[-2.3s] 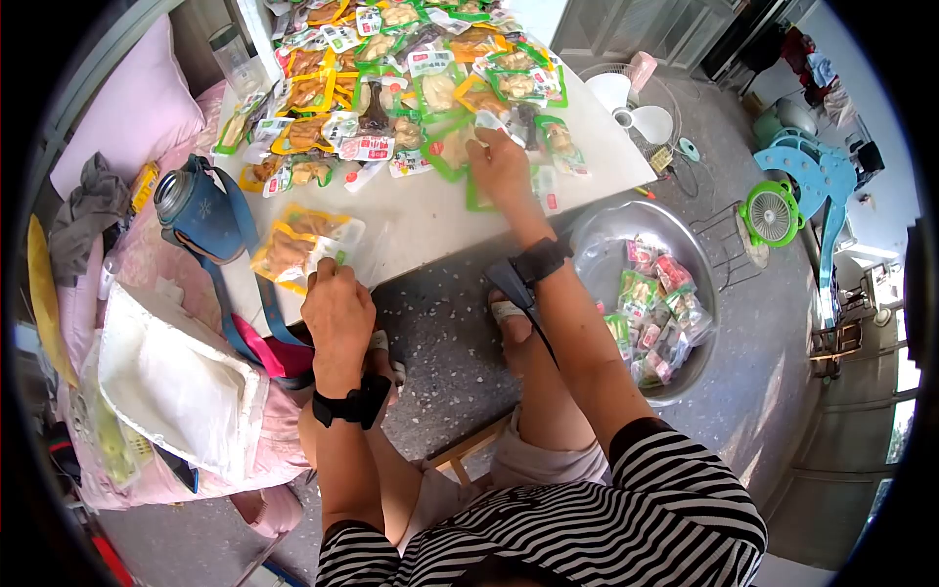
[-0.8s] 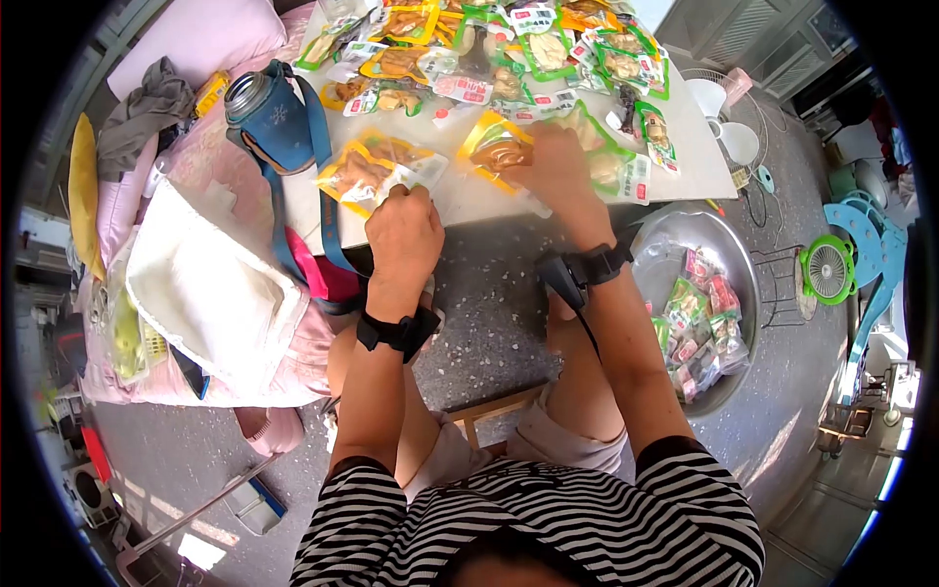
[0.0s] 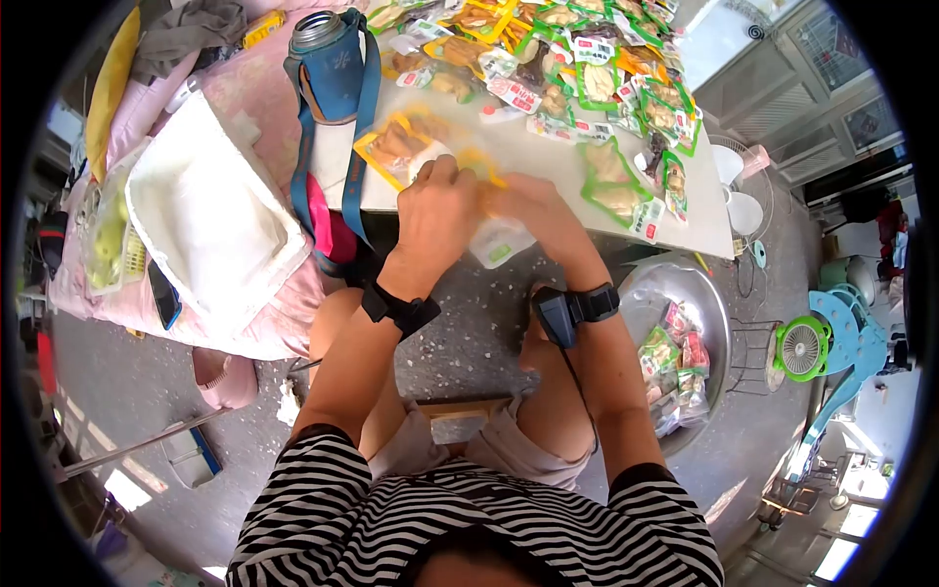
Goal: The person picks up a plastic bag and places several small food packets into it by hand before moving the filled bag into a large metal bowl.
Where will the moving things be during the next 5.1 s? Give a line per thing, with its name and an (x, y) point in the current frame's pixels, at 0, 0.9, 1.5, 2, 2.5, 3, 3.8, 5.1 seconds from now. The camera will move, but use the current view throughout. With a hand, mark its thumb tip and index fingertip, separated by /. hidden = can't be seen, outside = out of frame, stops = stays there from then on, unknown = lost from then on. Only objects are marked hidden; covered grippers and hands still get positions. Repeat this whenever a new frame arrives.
clear plastic bag with orange packets: (418, 151) (421, 147) (424, 152) (444, 149) (505, 161) (730, 374) (681, 416) (681, 416)
orange food packet: (489, 213) (419, 145) (434, 146) (479, 159) (670, 302) (744, 381) hidden hidden
left hand: (468, 190)/(468, 184) (471, 196)/(473, 188) (481, 217)/(483, 182) (498, 206)/(495, 204) (519, 205)/(516, 193) (535, 219)/(530, 209) (433, 240)/(434, 234) (380, 271)/(427, 239)
right hand: (494, 195)/(482, 191) (479, 171)/(468, 161) (512, 149)/(514, 148) (495, 172)/(488, 205) (573, 189)/(563, 199) (738, 422)/(731, 412) (705, 330)/(689, 306) (553, 185)/(512, 206)

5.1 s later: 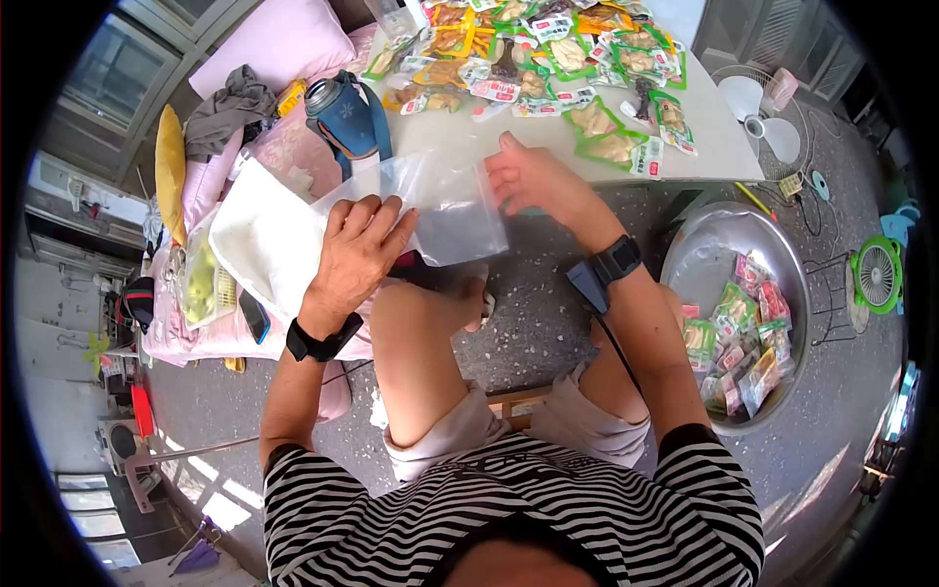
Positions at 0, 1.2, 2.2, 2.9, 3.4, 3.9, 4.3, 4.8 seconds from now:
clear plastic zip bag: (425, 205) (457, 146) (457, 144) (464, 152) (466, 149) (458, 149) (446, 143) (448, 141)
left hand: (385, 242)/(409, 211) (496, 172)/(493, 175) (493, 167)/(491, 166) (499, 171)/(494, 166) (483, 185)/(482, 170) (483, 176)/(486, 163) (480, 177)/(478, 176) (477, 172)/(474, 173)
right hand: (499, 145)/(484, 174) (504, 156)/(505, 165) (493, 152)/(497, 165) (510, 155)/(518, 143) (514, 163)/(521, 150) (528, 155)/(524, 142) (559, 132)/(576, 122) (614, 108)/(620, 114)

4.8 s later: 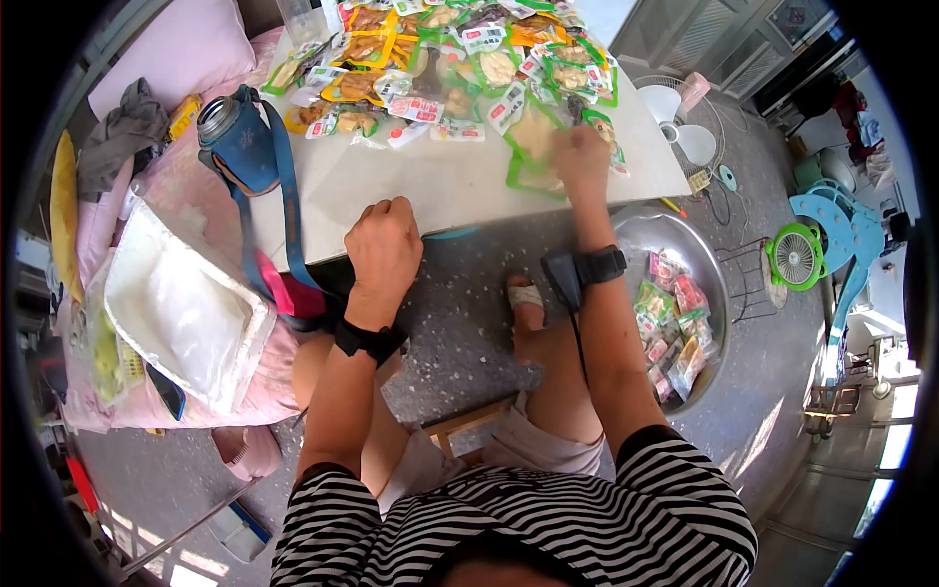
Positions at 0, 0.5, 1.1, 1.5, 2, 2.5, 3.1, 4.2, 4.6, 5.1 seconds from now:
clear plastic zip bag: (370, 176) (372, 176) (367, 173) (365, 177) (372, 188) (372, 185) (375, 184) (382, 176) (398, 171) (398, 171)
green food packet: (528, 125) (514, 192) (472, 191) (498, 175) (440, 218) (395, 183) (386, 183) (386, 176) stops
left hand: (405, 213)/(402, 214) (390, 206)/(385, 210) (394, 207)/(389, 209) (397, 211)/(393, 215) (418, 220)/(415, 217) (417, 223)/(414, 219) (421, 231)/(424, 217) (412, 226)/(416, 206) stops
right hand: (556, 133)/(561, 140) (525, 149)/(523, 139) (471, 200)/(495, 181) (494, 188)/(495, 175) (447, 209)/(449, 197) (447, 201)/(446, 198) (439, 220)/(427, 227) (428, 217)/(413, 199) stops

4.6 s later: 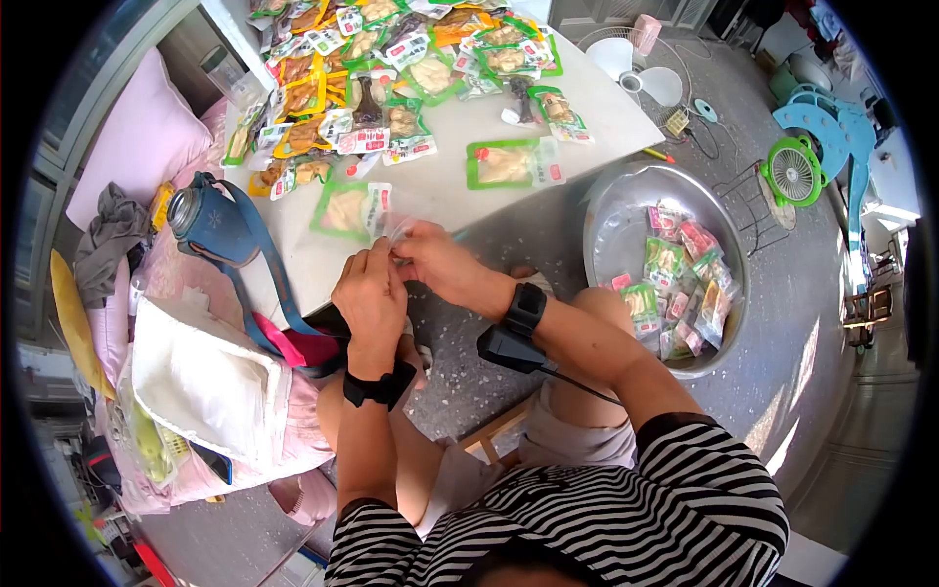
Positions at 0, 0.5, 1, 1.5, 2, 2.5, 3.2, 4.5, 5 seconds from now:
clear plastic zip bag: (352, 211) (353, 212) (354, 215) (357, 217) (349, 215) (341, 220) (337, 219) (327, 229) (324, 235)
green food packet: (351, 210) (351, 212) (352, 214) (354, 215) (346, 215) (339, 219) (317, 213) stops
green food packet with red dot: (512, 163) (512, 163) (512, 163) (503, 163) (490, 163) (462, 240) (365, 228) (316, 241) (322, 247)
left hand: (383, 257)/(385, 239) (383, 257)/(385, 237) (386, 253)/(386, 238) (401, 253)/(397, 241) (398, 253)/(393, 249) (386, 247)/(384, 242) (388, 255)/(383, 239) (372, 254)/(370, 236) (385, 264)/(382, 269)
right hand: (394, 248)/(375, 233) (392, 245)/(375, 235) (401, 251)/(393, 255) (527, 174)/(535, 137) (508, 174)/(513, 159) (486, 235)/(481, 228) (394, 231)/(387, 224) (369, 242)/(360, 250) (449, 166)/(446, 174)

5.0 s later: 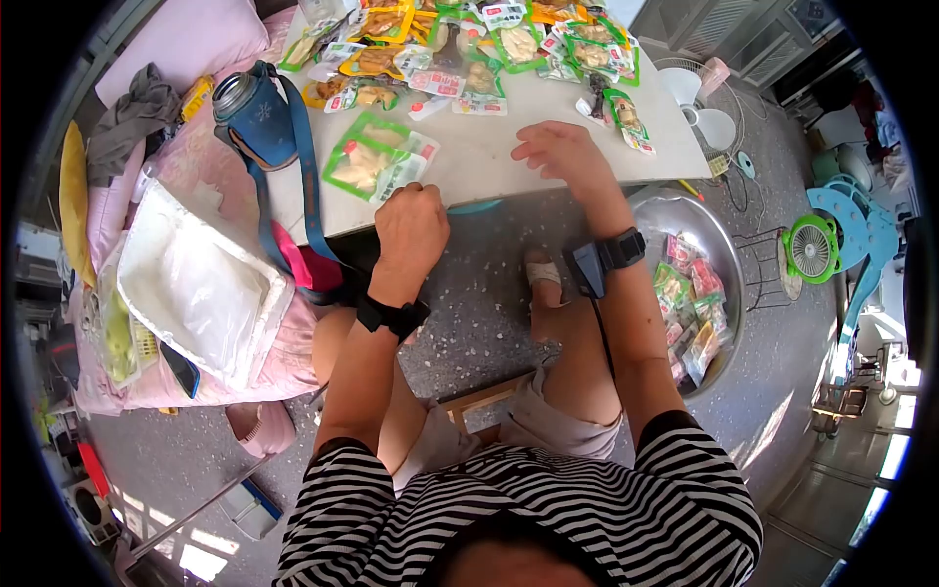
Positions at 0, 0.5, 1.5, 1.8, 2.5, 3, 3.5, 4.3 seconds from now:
clear plastic zip bag: (379, 158) (379, 157) (378, 162) (378, 162) (373, 158) (371, 163) (370, 165) (364, 177)
green food packet with red dot: (371, 170) (369, 164) (364, 173) (364, 171) (358, 169) (356, 173) (355, 175) (344, 183)
green food packet with white label: (518, 43) (515, 42) (495, 183) (497, 165) (465, 156) (462, 176) (456, 168) (403, 169)
left hand: (432, 205)/(428, 209) (435, 208)/(430, 210) (435, 190)/(430, 195) (433, 185)/(430, 187) (435, 189)/(431, 190) (429, 190)/(427, 192) (434, 190)/(432, 189) (424, 197)/(423, 194)
right hand: (528, 131)/(519, 138) (519, 44)/(541, 39) (525, 185)/(521, 182) (523, 177)/(518, 171) (472, 182)/(458, 174) (499, 186)/(486, 181) (483, 182)/(470, 173) (427, 175)/(429, 188)

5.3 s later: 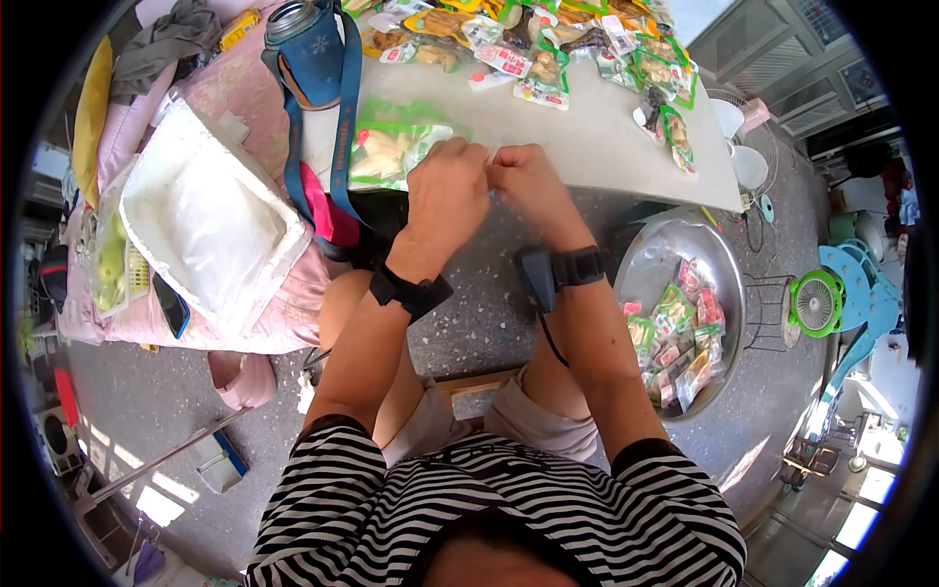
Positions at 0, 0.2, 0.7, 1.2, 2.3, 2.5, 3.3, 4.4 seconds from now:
clear plastic zip bag: (411, 148) (436, 157) (423, 154) (441, 159) (581, 212) (605, 225) (776, 335) (716, 411)
green food packet with red dot: (390, 156) (365, 153) (409, 160) (422, 165) (493, 202) (492, 203) hidden hidden
left hand: (477, 168)/(478, 158) (427, 137)/(417, 126) (351, 133)/(345, 115) (380, 135)/(356, 100) (515, 159)/(508, 139) (513, 150)/(505, 138) (522, 153)/(519, 132) (515, 200)/(518, 173)
right hand: (486, 168)/(484, 178) (483, 165)/(482, 174) (465, 164)/(457, 172) (516, 146)/(508, 154) (532, 175)/(528, 167) (530, 189)/(527, 197) (738, 232)/(721, 227) (690, 339)/(681, 335)

